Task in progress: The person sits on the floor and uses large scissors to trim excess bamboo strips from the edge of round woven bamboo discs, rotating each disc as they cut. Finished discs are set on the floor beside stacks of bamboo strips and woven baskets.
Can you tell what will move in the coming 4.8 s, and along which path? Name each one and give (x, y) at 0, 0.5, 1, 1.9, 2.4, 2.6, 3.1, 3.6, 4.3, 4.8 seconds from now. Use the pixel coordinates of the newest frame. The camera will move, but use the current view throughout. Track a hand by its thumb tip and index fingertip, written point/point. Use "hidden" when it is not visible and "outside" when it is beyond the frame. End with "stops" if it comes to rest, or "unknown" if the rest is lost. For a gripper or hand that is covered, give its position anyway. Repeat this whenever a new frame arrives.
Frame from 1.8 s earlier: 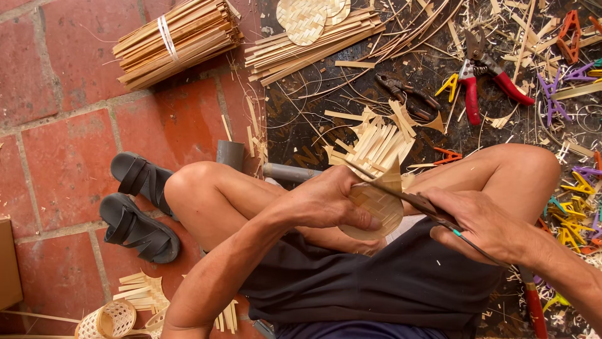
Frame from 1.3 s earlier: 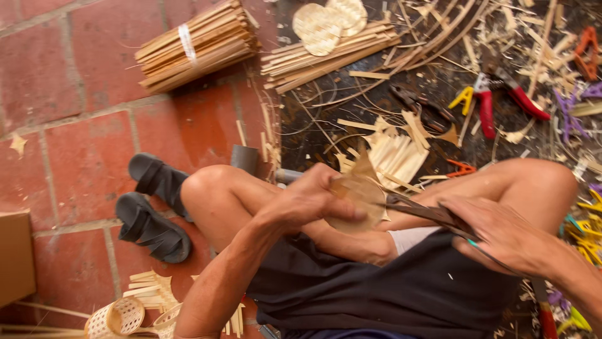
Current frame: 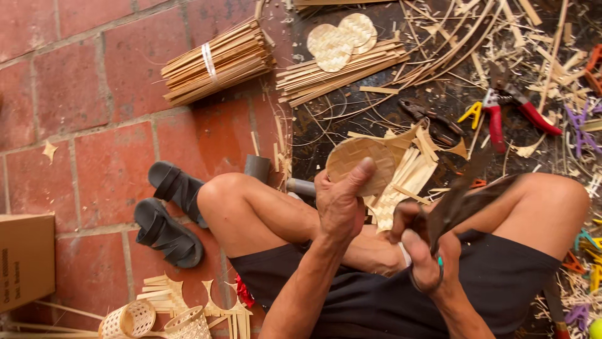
large dark metal scissors: (450, 209) (442, 219) (404, 223) (433, 231) (432, 234) (432, 226) (464, 146) (515, 117) (550, 169) (534, 196)
round woven bamboo template disc: (359, 167) (413, 204) (359, 213) (380, 224) (376, 228) (370, 224) (392, 179) (437, 138) (484, 154) (450, 190)
round woven bamboo disc: (373, 163) (403, 197) (368, 208) (382, 217) (378, 222) (375, 218) (392, 184) (365, 66) (333, 54) (333, 54)
woven bamboo piece with loose strip ends: (400, 181) (400, 181) (400, 181) (400, 181) (400, 181) (400, 181) (400, 181) (400, 181) (406, 186) (367, 174)
left hand: (366, 164)/(365, 149) (428, 202)/(425, 183) (368, 215)/(374, 199) (388, 231)/(396, 212) (384, 237)/(392, 218) (378, 231)/(386, 213) (370, 166)/(385, 177) (353, 43)/(361, 51) (398, 186)/(392, 181) (347, 173)/(352, 176)
right hand: (407, 235)/(402, 217) (435, 256)/(416, 235) (395, 261)/(389, 245) (443, 269)/(424, 228) (443, 269)/(423, 235) (443, 258)/(428, 231) (414, 186)/(420, 172) (458, 143)/(459, 137) (501, 170)/(503, 167) (473, 201)/(475, 193)

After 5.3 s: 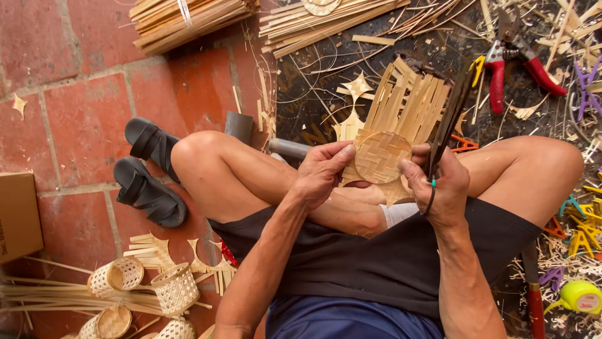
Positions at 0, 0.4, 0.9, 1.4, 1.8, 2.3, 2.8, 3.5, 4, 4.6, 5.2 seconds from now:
large dark metal scissors: (446, 130) (421, 137) (489, 146) (501, 153) (500, 144) (498, 157) (503, 154) (503, 148) (484, 152) (406, 151) (405, 161)
round woven bamboo template disc: (383, 157) (379, 158) (386, 163) (391, 170) (391, 169) (390, 182) (391, 184) (402, 186) (379, 184) (330, 119) (370, 136)
woven bamboo piece with loose strip ends: (395, 132) (394, 138) (403, 141) (406, 149) (404, 150) (405, 159) (410, 160) (415, 165) (394, 162) (317, 102) (352, 117)
left hand: (349, 145)/(365, 145) (353, 151)/(365, 152) (354, 163)/(364, 160) (355, 163)/(368, 163) (353, 164)/(368, 170) (370, 181)/(380, 170) (366, 171)/(381, 177) (351, 161)/(380, 181) (373, 184)/(381, 181) (321, 123)/(323, 105) (364, 136)/(367, 128)
right hand: (402, 162)/(414, 152) (393, 161)/(411, 151) (416, 166)/(430, 155) (426, 177)/(434, 162) (425, 176)/(432, 166) (426, 187)/(434, 178) (430, 190)/(437, 177) (435, 185)/(437, 172) (414, 183)/(422, 170) (383, 192)/(376, 150) (385, 197)/(378, 167)

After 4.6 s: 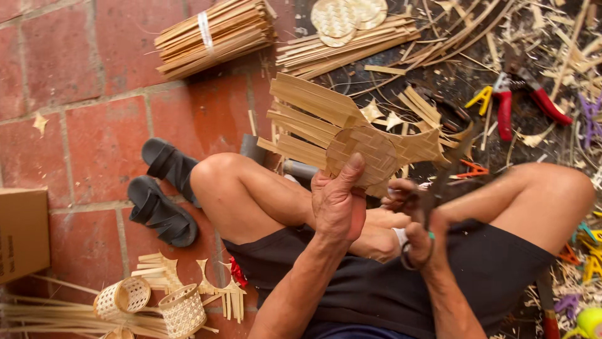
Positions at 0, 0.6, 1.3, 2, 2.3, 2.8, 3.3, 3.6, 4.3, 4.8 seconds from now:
large dark metal scissors: (435, 188) (432, 196) (430, 196) (428, 204) (424, 204) (428, 207) (431, 212) (437, 216) (431, 219) (428, 223)
round woven bamboo template disc: (361, 156) (400, 173) (401, 175) (395, 186) (391, 188) (392, 191) (391, 197) (397, 202) (390, 213) (388, 221)
woven bamboo piece with loose strip ends: (340, 134) (379, 149) (381, 147) (380, 153) (378, 154) (384, 155) (388, 162) (397, 166) (401, 182) (397, 193)
left hand: (353, 160)/(354, 143) (394, 174)/(396, 165) (398, 179)/(400, 167) (392, 186)/(396, 176) (391, 190)/(395, 176) (388, 192)/(394, 177) (388, 199)/(395, 184) (395, 203)/(401, 192) (390, 213)/(397, 202) (387, 220)/(395, 209)
right hand: (415, 230)/(402, 184) (415, 233)/(402, 199) (418, 229)/(399, 223) (418, 237)/(402, 233) (418, 241)/(401, 231) (420, 240)/(405, 230) (426, 241)/(415, 228) (438, 247)/(421, 226) (428, 246)/(421, 236) (439, 254)/(425, 238)

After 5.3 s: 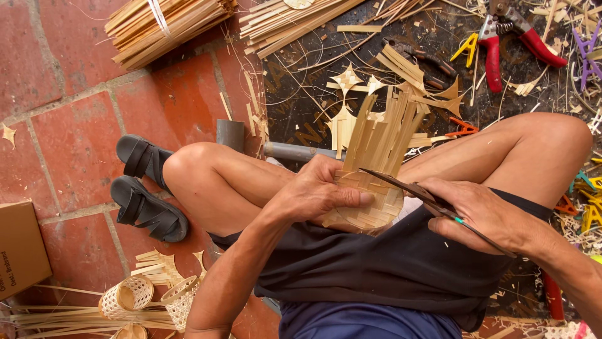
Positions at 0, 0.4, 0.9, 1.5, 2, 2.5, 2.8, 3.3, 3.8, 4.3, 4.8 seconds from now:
large dark metal scissors: (423, 196) (418, 196) (410, 186) (425, 130) outside (497, 142) (431, 153) (410, 157) (414, 167) (421, 175) (426, 185)
round woven bamboo template disc: (367, 202) (365, 203) (351, 202) (363, 185) (410, 122) (357, 123) (323, 119) (360, 150) (362, 159) (366, 172) (374, 187)
woven bamboo piece with loose strip ends: (374, 169) (372, 174) (353, 186) (359, 166) (425, 102) (366, 106) (328, 105) (366, 140) (364, 149) (366, 161) (371, 175)
left hand: (369, 199)/(376, 190) (367, 202)/(365, 198) (353, 201)/(362, 185) (367, 187)/(378, 171) (295, 183)/(378, 139) (366, 128)/(367, 106) (329, 117)/(326, 97) (370, 153)/(376, 137) (373, 164)/(379, 147) (379, 180)/(386, 158) (383, 198)/(391, 179)
right hand: (434, 225)/(422, 200) (430, 222)/(420, 208) (432, 207)/(410, 189) (388, 175)/(399, 153) (444, 143)/(470, 124) (390, 143)/(410, 131) (389, 172)/(387, 154) (386, 199)/(389, 190) (398, 210)/(402, 205) (413, 221)/(407, 198) (428, 231)/(422, 207)

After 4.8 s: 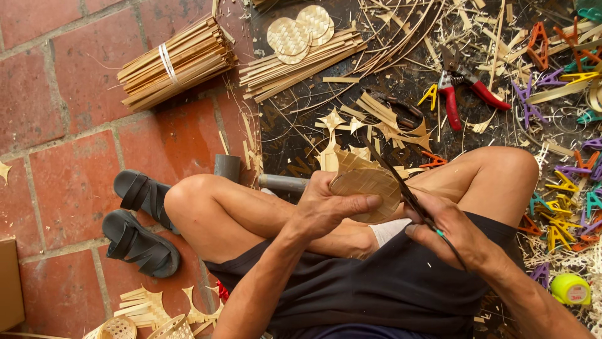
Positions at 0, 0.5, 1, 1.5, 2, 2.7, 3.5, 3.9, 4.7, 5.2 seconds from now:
large dark metal scissors: (408, 195) (410, 201) (408, 199) (406, 201) (409, 197) (453, 158) (365, 183) (371, 184) (379, 187) (384, 189)
round woven bamboo template disc: (366, 195) (365, 201) (363, 204) (363, 211) (348, 200) (359, 163) (313, 156) (332, 166) (339, 176) (343, 178)
woven bamboo piece with loose strip ends: (363, 186) (361, 189) (360, 195) (363, 199) (350, 187) (363, 154) (312, 148) (327, 156) (335, 170) (338, 172)
left hand: (374, 203)/(379, 188) (370, 209)/(376, 195) (368, 214)/(373, 204) (366, 224)/(368, 210) (352, 211)/(352, 202) (341, 164)/(355, 156) (322, 155)/(321, 144) (339, 166)/(341, 154) (349, 178)/(354, 165) (353, 183)/(359, 167)
right hand: (413, 234)/(406, 214) (418, 231)/(403, 210) (423, 230)/(402, 205) (425, 231)/(405, 204) (432, 219)/(414, 186) (382, 179)/(402, 158) (349, 208)/(346, 184) (350, 213)/(352, 207) (366, 221)/(366, 209) (375, 223)/(374, 213)

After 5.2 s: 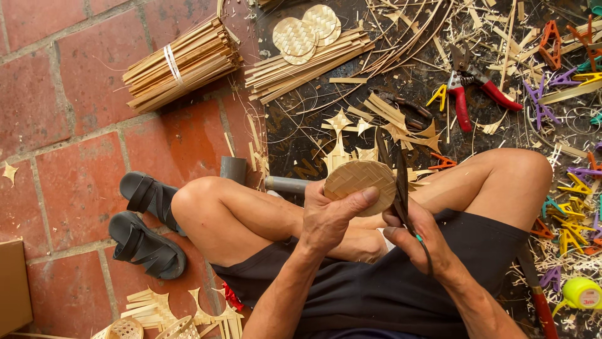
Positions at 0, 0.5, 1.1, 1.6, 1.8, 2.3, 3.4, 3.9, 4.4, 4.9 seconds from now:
large dark metal scissors: (401, 198) (405, 201) (405, 201) (408, 202) (426, 184) (440, 135) (508, 226) hidden hidden hidden
round woven bamboo template disc: (360, 188) (361, 192) (362, 198) (361, 199) (361, 196) (368, 168) (480, 240) hidden hidden hidden
woven bamboo piece with loose strip ends: (362, 188) (363, 192) (364, 196) (364, 197) (366, 192) (376, 157) (300, 58) hidden hidden hidden
left hand: (371, 194)/(377, 177) (371, 198)/(377, 182) (370, 207)/(377, 191) (370, 209)/(375, 195) (369, 206)/(374, 190) (368, 154)/(372, 155) (369, 167)/(364, 154) (202, 265)/(200, 255) outside outside
right hand: (392, 233)/(391, 223) (403, 235)/(392, 217) (410, 233)/(397, 212) (418, 230)/(410, 217) (422, 215)/(416, 204) (396, 171)/(396, 160) (499, 246)/(513, 249) (379, 175)/(372, 164) (220, 225)/(214, 220) (192, 199)/(189, 193)

